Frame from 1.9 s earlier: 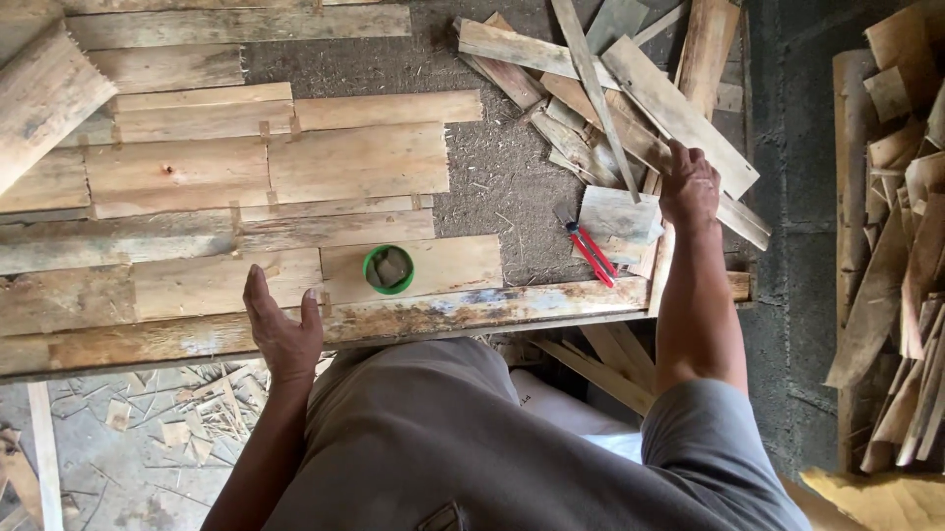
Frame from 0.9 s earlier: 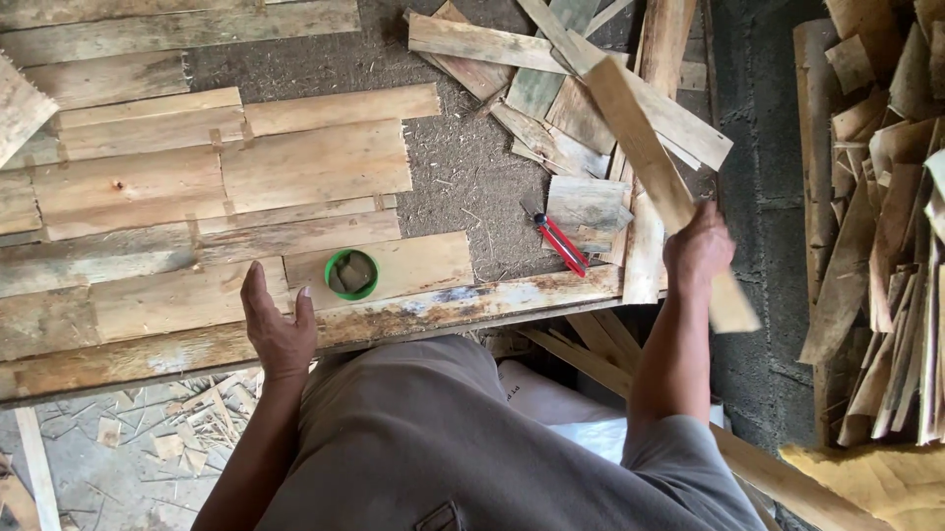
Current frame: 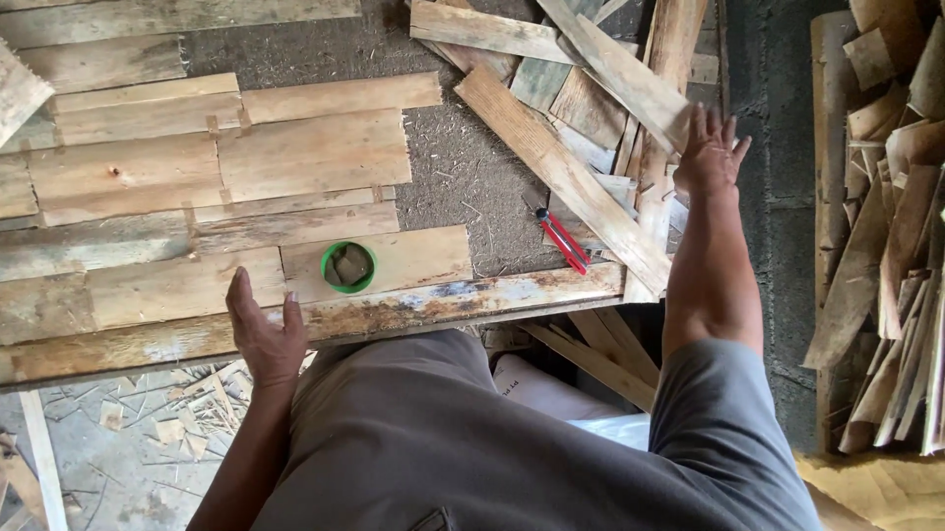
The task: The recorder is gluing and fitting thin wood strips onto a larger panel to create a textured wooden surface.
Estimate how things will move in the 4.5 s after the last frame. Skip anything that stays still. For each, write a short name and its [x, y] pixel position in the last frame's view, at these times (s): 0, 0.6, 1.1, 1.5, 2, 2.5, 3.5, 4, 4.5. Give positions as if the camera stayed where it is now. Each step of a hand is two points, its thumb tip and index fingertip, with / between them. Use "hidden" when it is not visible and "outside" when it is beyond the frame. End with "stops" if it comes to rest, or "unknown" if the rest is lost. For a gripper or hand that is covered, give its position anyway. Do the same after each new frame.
pale wood strip with a small hole: [628, 77] [615, 153] [611, 193] [628, 213] [624, 233] [594, 266] [141, 232] [70, 45] outside
short pinkish-white wood strip: hidden hidden hidden [598, 188] [570, 182] stops
left hand: [292, 296]/[239, 271] [239, 270]/[160, 257] [276, 289]/[209, 268] [420, 289]/[408, 263] [450, 317]/[445, 289] [464, 288]/[458, 260] [239, 227]/[227, 202] [182, 128]/[186, 116] [216, 95]/[201, 56]
right hand: [701, 160]/[703, 96] [627, 240]/[663, 195] [623, 243]/[630, 228] [627, 249]/[588, 246] [623, 259]/[611, 254] [530, 267]/[537, 249] [467, 167]/[471, 159] [398, 92]/[388, 95] [417, 48]/[417, 49]

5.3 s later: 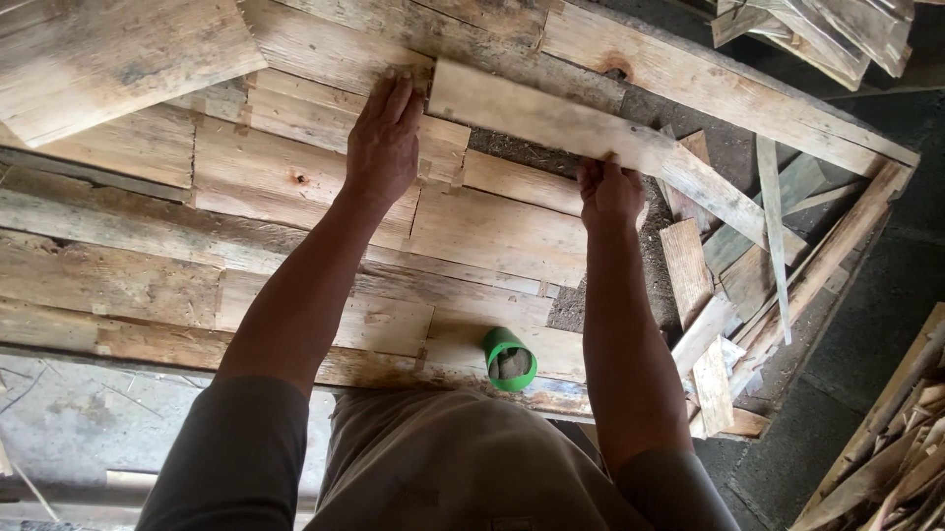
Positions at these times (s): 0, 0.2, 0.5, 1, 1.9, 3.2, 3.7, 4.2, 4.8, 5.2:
pale wood strip with a small hole: [549, 121] [562, 96] [561, 90] [503, 126] [374, 273] [451, 293] [526, 299] [583, 291] [577, 302] [588, 294]
thin tapered grey-green strip: [774, 236] [774, 236] [774, 236] [774, 236] [746, 162] [714, 300] [680, 329] [683, 292] [696, 292] [705, 289]
long brown-stained wood plank: [827, 263] [827, 263] [827, 263] [827, 263] [827, 263] [833, 204] [730, 253] [711, 243] [718, 217] [749, 256]
left hand: [412, 124]/[415, 84] [413, 123]/[415, 81] [412, 125]/[416, 83] [462, 123]/[452, 128] [343, 308]/[326, 293] [432, 329]/[415, 306] [523, 309]/[507, 291] [599, 268]/[586, 284] [607, 265]/[574, 292] [612, 262]/[583, 291]
right hand: [619, 152]/[611, 152] [627, 137]/[622, 134] [625, 127]/[623, 125] [591, 176]/[582, 190] [761, 216]/[759, 199] [758, 267]/[801, 264] [701, 270]/[733, 233] [751, 259]/[760, 249] [701, 317]/[712, 316] [730, 318]/[734, 311]

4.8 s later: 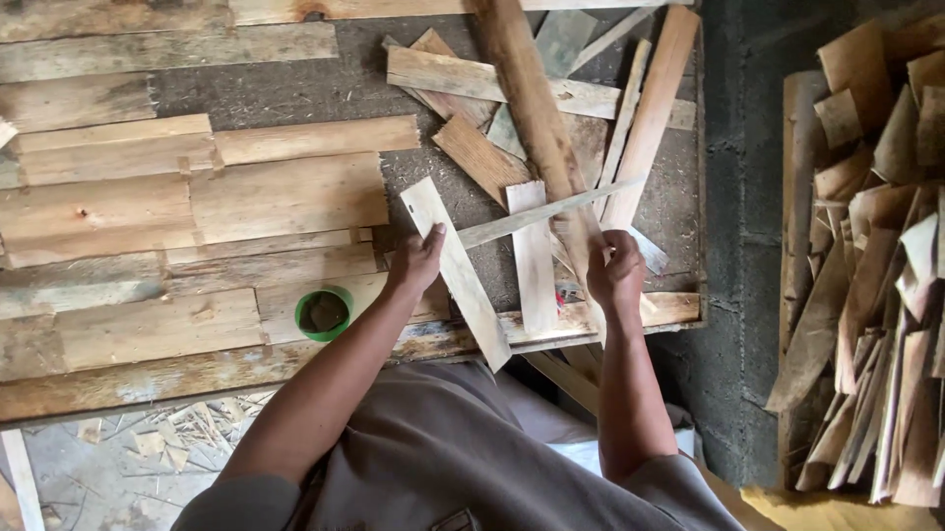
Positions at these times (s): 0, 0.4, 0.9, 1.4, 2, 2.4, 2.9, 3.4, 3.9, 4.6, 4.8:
long tan wood strip: [499, 181] [499, 181] [499, 181] [499, 181] [499, 181] [529, 227] [573, 235] [573, 209] [470, 228] [480, 195] [444, 184]
pale wood strip with a small hole: [455, 273] [458, 262] [464, 260] [454, 259] [458, 261] [455, 247] [327, 175] [321, 181] [319, 170] stops
thin tapered grey-green strip: [539, 214] [537, 208] [487, 160] [473, 149] [464, 168] [465, 151] [458, 182] [458, 182] [462, 162] [506, 131] [456, 129]
long brown-stained wood plank: [543, 133] [605, 159] [597, 122] [591, 132] [691, 159] [687, 188] stops
long smooth pink-orange strip: [651, 118] [651, 118] [658, 118] [593, 155] stops
left hand: [442, 222]/[431, 262] [440, 217]/[427, 255] [426, 219]/[441, 236] [416, 223]/[422, 229] [418, 225]/[426, 232] [419, 211]/[424, 217] [271, 135]/[286, 141] [315, 145]/[275, 148] [474, 253]/[453, 234] [493, 232]/[483, 238] [468, 225]/[446, 214]
right hand: [595, 244]/[607, 238] [637, 235]/[641, 225] [593, 218]/[633, 196] [591, 233]/[616, 215] [657, 224]/[708, 212] [570, 279]/[595, 257] [634, 271]/[628, 270] [593, 302]/[591, 299] [517, 304]/[521, 296] [524, 269]/[525, 250] [561, 265]/[584, 227]

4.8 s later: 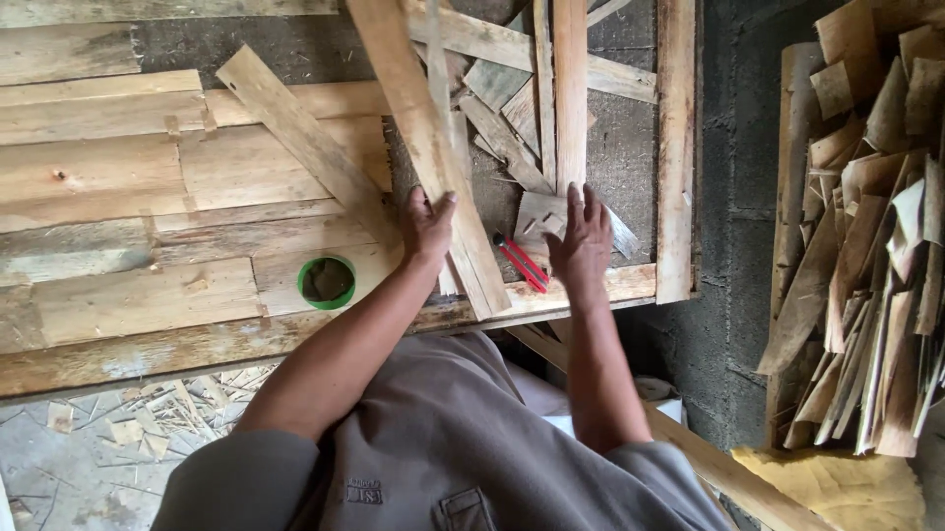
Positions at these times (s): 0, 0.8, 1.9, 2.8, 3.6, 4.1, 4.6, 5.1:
long tan wood strip: [428, 148] [403, 155] [234, 238] outside outside outside outside outside
thin tapered grey-green strip: [439, 89] [396, 80] hidden outside outside outside outside outside
grey square wood piece: [543, 224] [618, 159] [336, 191] [107, 403] [128, 390] [108, 380] [82, 358] outside
long smooth pink-orange strip: [570, 103] [570, 103] [579, 121] [554, 92] [410, 233] stops
left hand: [453, 192]/[429, 182] [434, 201]/[417, 185] [319, 263]/[305, 235] [162, 447]/[132, 438] [181, 433]/[172, 423] [163, 421]/[142, 406] [158, 391]/[147, 377] [117, 479]/[101, 446]
right hand: [547, 229]/[569, 188] [655, 175]/[652, 175] [569, 227]/[584, 208] [591, 176]/[584, 171] [152, 295]/[125, 289] [141, 312]/[116, 308] [147, 350]/[161, 336] outside

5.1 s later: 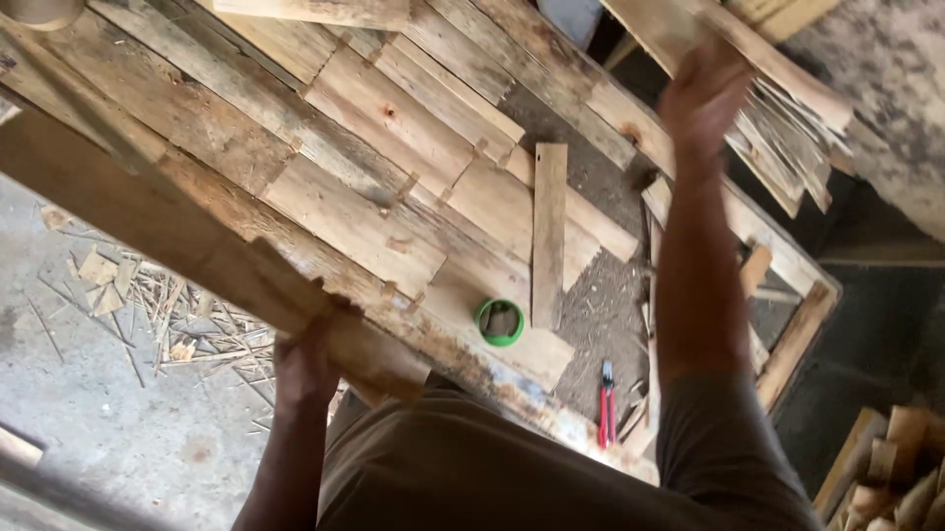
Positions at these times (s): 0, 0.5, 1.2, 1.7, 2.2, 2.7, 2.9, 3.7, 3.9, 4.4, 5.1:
long tan wood strip: [199, 258] [216, 296] [301, 174] [367, 197] [526, 245] [629, 253] [635, 261] [633, 263] [635, 263] [619, 235] [597, 267]
long smooth pink-orange strip: [753, 270] [753, 270] [753, 270] [753, 270] [768, 366] [810, 360] [809, 343] [854, 380] [887, 390] outside [814, 324]
narrow blue-grey wood strip: [704, 415] [704, 415] [704, 415] [704, 415] [704, 415] [704, 415] [704, 415] [704, 415] [704, 415] [704, 415] [662, 348]
narrow yellowish wood stick: [723, 305] [723, 305] [723, 305] [723, 305] [723, 305] [723, 305] [720, 313] [709, 347] [717, 358] hidden hidden
weathered grey-brown wood strip: [671, 332] [671, 332] [671, 332] [671, 332] [671, 332] [671, 332] [671, 332] [682, 297] [690, 302] [691, 312] hidden
left hand: [321, 320]/[322, 284] [266, 342]/[314, 311] [319, 252]/[385, 231] [400, 316]/[465, 282] [523, 341]/[555, 322] [626, 325]/[623, 326] [635, 318]/[622, 322] [639, 309]/[619, 318] [640, 311]/[621, 320] [630, 304]/[599, 294] [611, 322]/[604, 320]
right hand: [698, 57]/[692, 42] [720, 28]/[726, 1] [534, 272]/[525, 257] [512, 359]/[494, 350] [665, 374]/[690, 374] [673, 367]/[684, 371] [656, 357]/[672, 360] [654, 385]/[685, 355] [653, 393]/[678, 365] [651, 396]/[662, 349] [647, 390]/[666, 384]

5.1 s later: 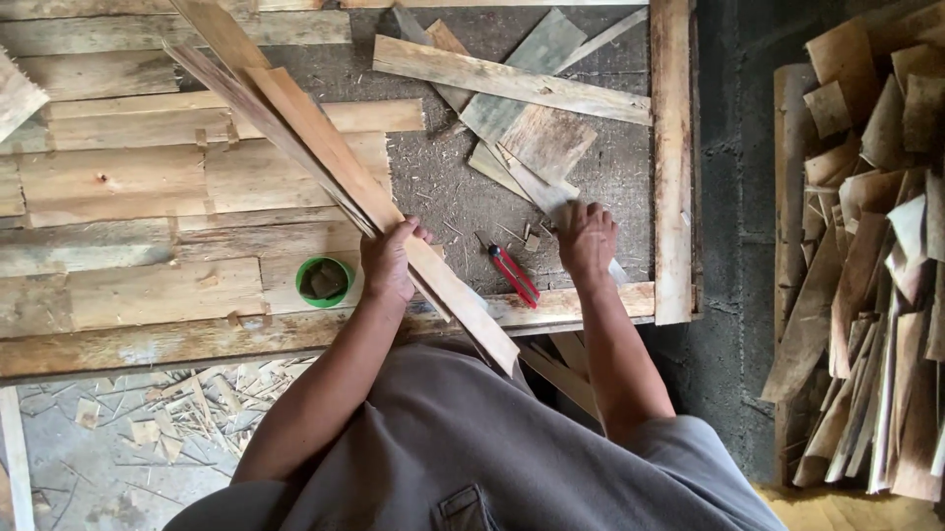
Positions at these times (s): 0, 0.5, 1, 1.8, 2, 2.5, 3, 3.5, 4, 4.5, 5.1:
long tan wood strip: [347, 184] [368, 182] [346, 193] [334, 189] [333, 165] [325, 192] [291, 149] [226, 167] [177, 127] outside outside
long smooth pink-orange strip: [340, 170] [362, 160] hidden hidden hidden hidden hidden hidden hidden hidden hidden
whitish wood strip with dark knot: [511, 83] [511, 83] [511, 83] [463, 79] [384, 65] [309, 163] [279, 127] [222, 149] [167, 100] outside outside
narrow blue-grey wood strip: [529, 180] [499, 205] [368, 192] [356, 183] [363, 163] [307, 125] hidden hidden hidden hidden hidden
left hand: [415, 219]/[413, 220] [427, 209]/[423, 210] [419, 222]/[399, 210] [412, 218]/[403, 212] [416, 198]/[402, 196] [393, 214]/[388, 212] [345, 160]/[336, 146] [306, 157]/[282, 136] [306, 148]/[312, 143] [261, 4]/[270, 30] outside
right hand: [558, 227]/[575, 204] [539, 269]/[524, 271] [503, 282]/[466, 267] [538, 106]/[534, 72] [498, 150]/[477, 131] [493, 156]/[473, 139] [486, 141]/[468, 98] [541, 203]/[491, 204] [415, 227]/[408, 154] [420, 14]/outside [482, 154]/[492, 109]

